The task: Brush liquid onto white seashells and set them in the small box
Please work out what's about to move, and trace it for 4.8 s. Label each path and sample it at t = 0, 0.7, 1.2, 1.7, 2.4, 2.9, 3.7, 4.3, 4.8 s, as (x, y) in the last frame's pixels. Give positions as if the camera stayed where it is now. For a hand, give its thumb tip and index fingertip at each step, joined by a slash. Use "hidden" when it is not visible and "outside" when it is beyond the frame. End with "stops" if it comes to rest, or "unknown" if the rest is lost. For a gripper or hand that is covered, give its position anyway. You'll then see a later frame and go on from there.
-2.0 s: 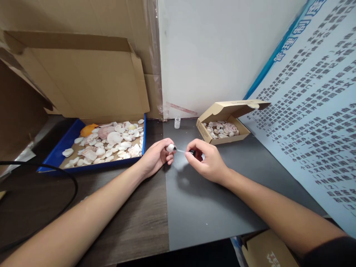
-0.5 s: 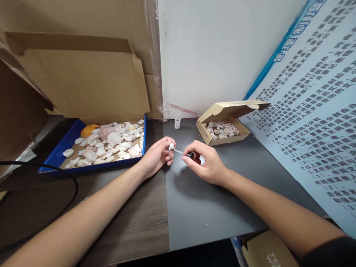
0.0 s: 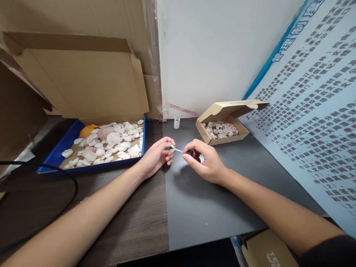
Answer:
left hand: (175, 145)/(173, 145) (174, 145)/(174, 146) (173, 144)/(174, 146) (172, 141)/(172, 144) (172, 140)/(173, 144) (172, 139)/(174, 145) (170, 136)/(174, 144) (171, 140)/(173, 145) (171, 141)/(173, 146)

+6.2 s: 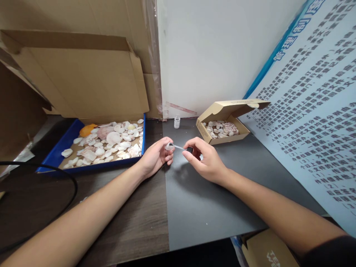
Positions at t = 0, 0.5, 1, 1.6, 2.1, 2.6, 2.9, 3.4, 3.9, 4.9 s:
small brush with black cap handle: (182, 148) (182, 150) (190, 147) (177, 139) (176, 135) stops
left hand: (171, 141)/(171, 145) (172, 142)/(172, 147) (179, 141)/(173, 152) (132, 137)/(127, 145) (128, 128)/(126, 130) (124, 128)/(128, 126) (126, 126)/(123, 125) (122, 126)/(123, 127) (127, 130)/(125, 129) (126, 124)/(126, 129)
right hand: (184, 153)/(185, 152) (184, 154)/(186, 154) (194, 147)/(195, 149) (183, 136)/(178, 143) (181, 132)/(178, 139) (181, 132)/(178, 138) (181, 133)/(178, 138) stops

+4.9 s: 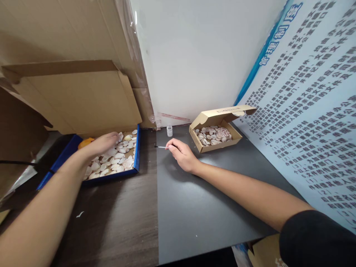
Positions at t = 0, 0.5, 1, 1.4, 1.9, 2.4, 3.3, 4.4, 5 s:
small brush with black cap handle: (165, 148) (165, 148) (165, 148) (170, 146) (171, 148) (170, 149) (171, 151) stops
left hand: (120, 137)/(121, 141) (125, 141)/(123, 145) (121, 139)/(122, 140) (154, 159)/(148, 150) (160, 167)/(159, 160) (166, 167)/(163, 161) (166, 158)/(161, 160) stops

